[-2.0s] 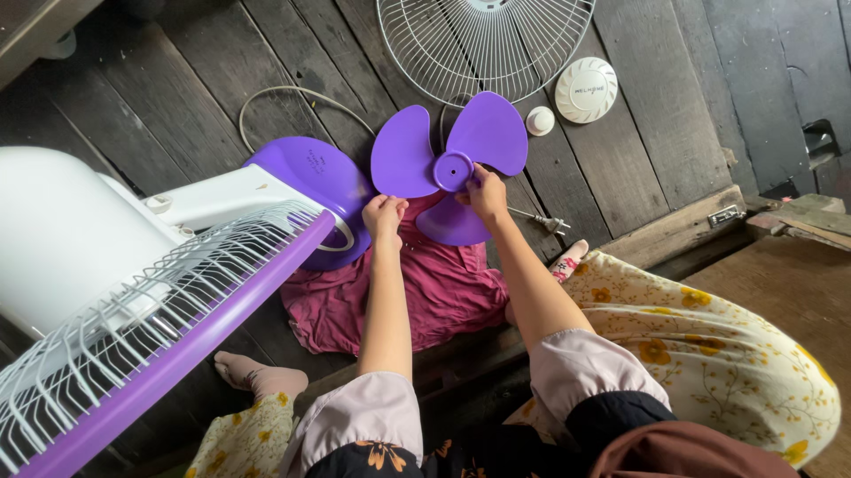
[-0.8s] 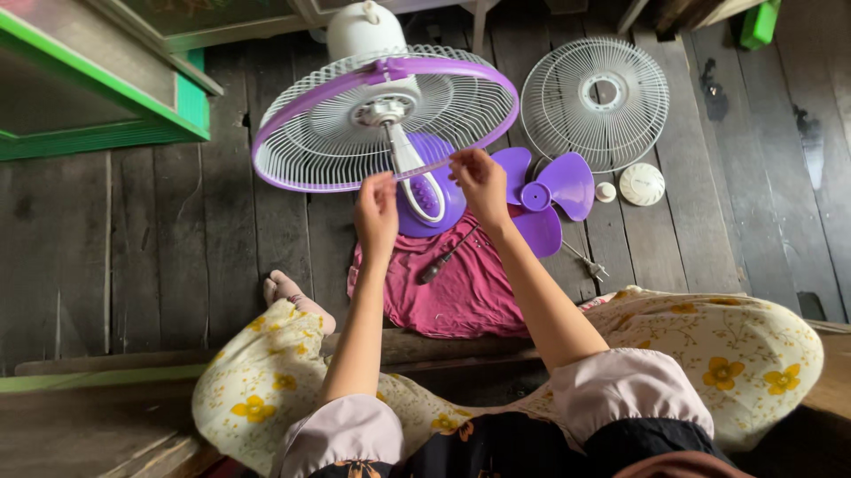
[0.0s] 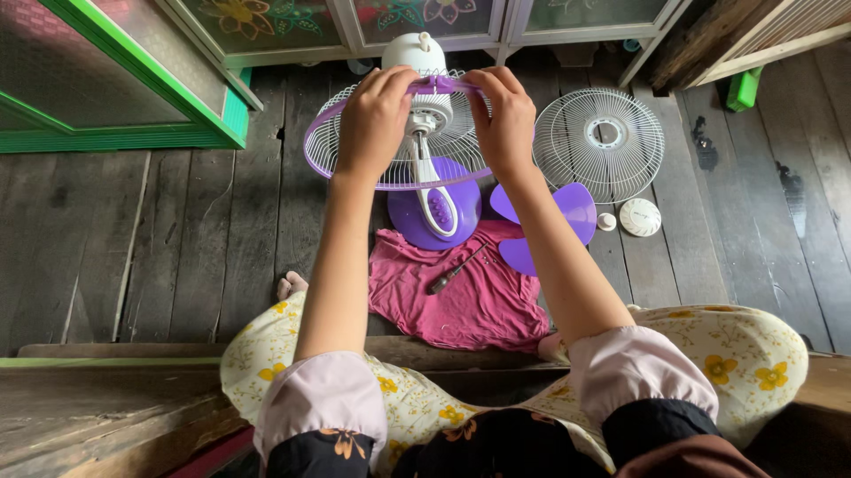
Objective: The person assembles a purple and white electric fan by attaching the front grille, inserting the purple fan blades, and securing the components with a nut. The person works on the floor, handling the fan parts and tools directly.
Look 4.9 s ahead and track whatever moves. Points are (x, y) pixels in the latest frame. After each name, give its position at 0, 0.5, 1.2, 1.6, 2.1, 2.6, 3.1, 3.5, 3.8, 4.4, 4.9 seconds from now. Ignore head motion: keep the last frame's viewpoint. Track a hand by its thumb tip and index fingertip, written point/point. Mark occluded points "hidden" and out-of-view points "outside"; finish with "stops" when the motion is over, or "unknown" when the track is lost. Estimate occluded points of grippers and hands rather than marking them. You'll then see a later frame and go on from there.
purple plastic rim ring: (419, 134) (414, 134) (408, 135) (418, 139) (425, 136) (427, 141) (434, 141) (433, 140) (425, 139) stops
left hand: (411, 94)/(414, 71) (407, 94)/(404, 80) (408, 100)/(405, 77) (409, 107)/(405, 84) (411, 107)/(406, 88) (414, 115)/(412, 97) (423, 111)/(419, 96) (428, 108)/(422, 91) (427, 101)/(417, 88) (412, 95)/(412, 100) (418, 89)/(414, 92)
right hand: (469, 87)/(467, 76) (463, 90)/(462, 81) (458, 97)/(462, 79) (458, 107)/(460, 85) (462, 106)/(464, 82) (472, 118)/(468, 91) (504, 110)/(506, 97) (508, 114)/(510, 102) (512, 106)/(515, 95) (511, 117)/(517, 110) (503, 114)/(510, 101)

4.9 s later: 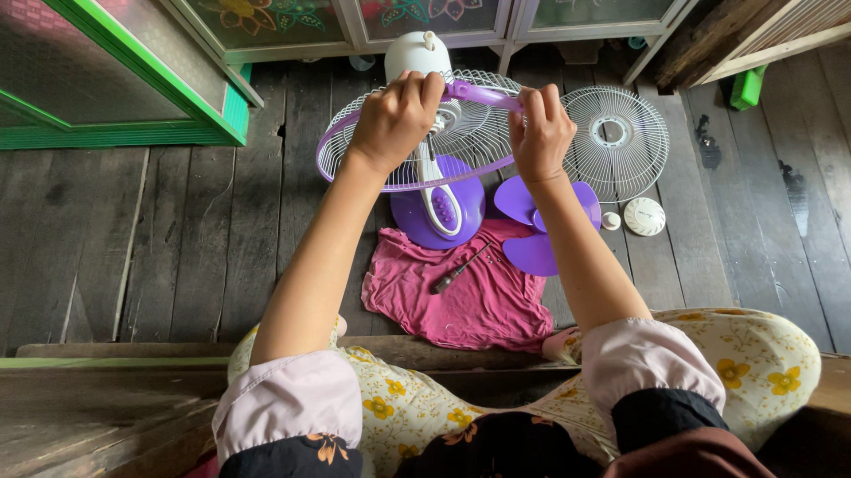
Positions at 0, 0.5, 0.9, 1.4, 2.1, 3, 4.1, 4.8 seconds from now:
purple plastic rim ring: (428, 135) (427, 141) (438, 151) (488, 174) (656, 164) (551, 152) (529, 145) (525, 137)
left hand: (428, 81)/(424, 85) (422, 83)/(418, 84) (370, 109)/(374, 107) (383, 209)/(380, 204) (530, 204)/(530, 183) (493, 185)/(490, 183) (467, 199)/(462, 190) (405, 182)/(405, 172)
right hand: (514, 109)/(521, 95) (523, 106)/(525, 92) (529, 107)/(532, 96) (603, 143)/(613, 149) (661, 237)/(670, 240) (600, 207)/(607, 204) (578, 198)/(587, 191) (493, 182)/(492, 183)

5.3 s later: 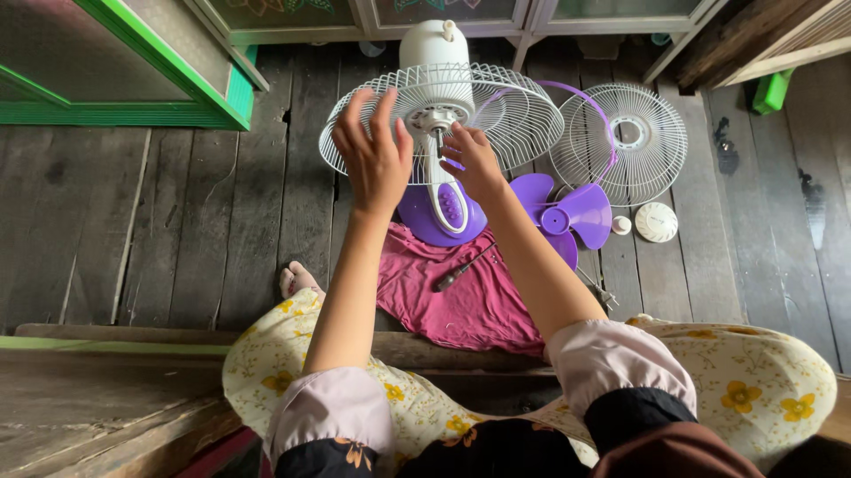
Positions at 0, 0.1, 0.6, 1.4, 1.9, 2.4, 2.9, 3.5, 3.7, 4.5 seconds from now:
left hand: (396, 120)/(388, 93) (376, 105)/(362, 76) (351, 123)/(362, 100) stops
right hand: (457, 127)/(455, 130) (450, 125)/(450, 130) (435, 115)/(452, 124) (467, 118)/(471, 113) (466, 111)/(459, 112) (472, 117)/(459, 123) (478, 121)/(475, 120) (493, 117)/(485, 118) (474, 120)/(457, 128) (470, 113)/(442, 121)

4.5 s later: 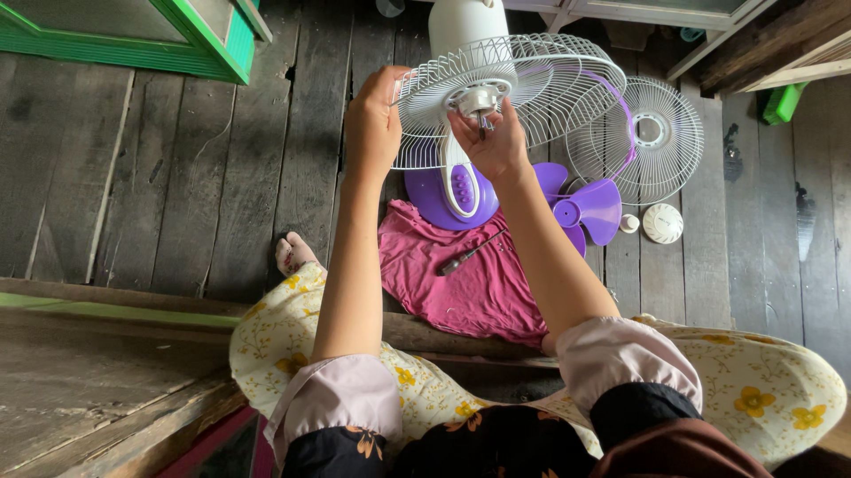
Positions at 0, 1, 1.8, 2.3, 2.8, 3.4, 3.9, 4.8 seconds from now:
white wire rear fan grille: (479, 97) (477, 96) (476, 97) (474, 96) (479, 89) (498, 95) stops
white lobed plastic lock nut: (479, 101) (479, 102) (478, 104) (479, 111) (485, 131) (495, 134) (551, 167) (640, 260)
left hand: (390, 98)/(406, 70) (388, 99)/(405, 72) (388, 98)/(403, 72) (387, 98)/(401, 72) (368, 110)/(362, 84) (461, 154)/(462, 139) (534, 175)/(531, 166) (606, 238)/(609, 234)
right hand: (508, 99)/(475, 104) (506, 99)/(479, 100) (511, 104)/(480, 104) (494, 102)/(480, 103) (504, 119)/(488, 125) (511, 137)/(502, 140) (563, 177)/(553, 170) (638, 267)/(637, 270)

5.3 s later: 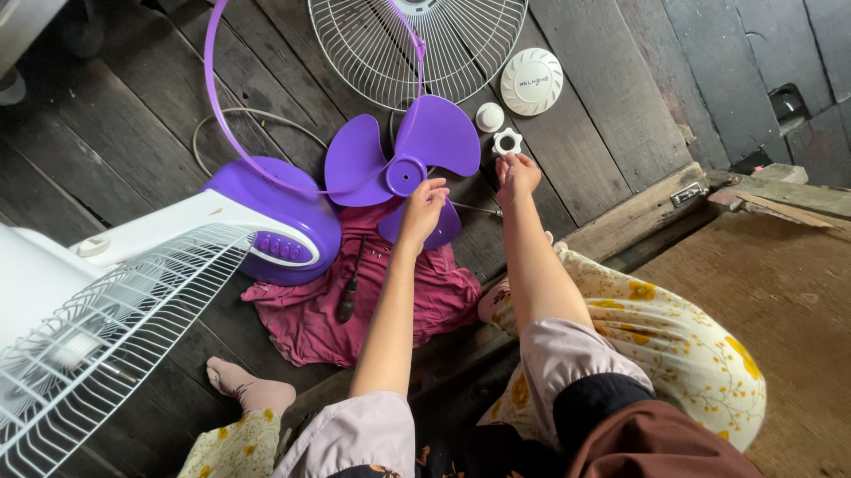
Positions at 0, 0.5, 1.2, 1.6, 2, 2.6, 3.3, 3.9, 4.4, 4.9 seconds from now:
white wire rear fan grille: (86, 345) (86, 345) (86, 345) (13, 344) outside outside outside outside outside (43, 461)
white lobed plastic lock nut: (507, 142) (481, 155) stops
left hand: (440, 194)/(442, 181) (385, 222)/(384, 203) (156, 354)/(144, 355) (55, 420)/(23, 424) (32, 438)/(13, 432) (39, 439)/(23, 425) (39, 438)/(32, 422) (50, 438)/(22, 423) (62, 435)/(36, 425) (107, 449)/(82, 437)
right hand: (510, 151)/(512, 151) (487, 161)/(487, 152) (215, 222)/(201, 184) (199, 188)/(185, 172) (205, 199)/(214, 165) (58, 319)/(86, 317) (64, 311)/(78, 315) (58, 315)/(76, 317) (54, 317)/(73, 319) (129, 324)/(134, 317)

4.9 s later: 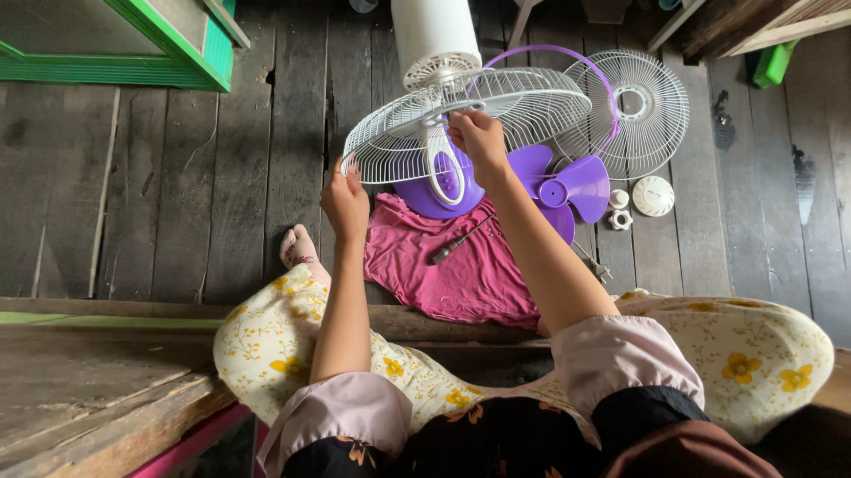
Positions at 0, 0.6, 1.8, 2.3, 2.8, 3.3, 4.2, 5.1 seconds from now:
white wire rear fan grille: (459, 117) (507, 207) (478, 254) (472, 259) (474, 257) (474, 244) stops
white and purple fan stand with motor: (433, 119) (433, 119) (433, 119) (433, 119) (433, 119) (450, 128) (454, 128) (452, 144)
left hand: (348, 173)/(349, 152) (394, 237)/(392, 221) (408, 281)/(410, 285) (405, 287)/(407, 290) (409, 245)/(397, 243) (448, 123)/(440, 106) (452, 115)/(447, 108) (449, 150)/(442, 130)
right hand: (456, 117)/(451, 118) (504, 197)/(497, 197) (553, 279)/(560, 268) (542, 283)/(549, 273) (540, 278)/(554, 268) (496, 104)/(508, 80) (464, 82)/(506, 26) (490, 92)/(519, 62)

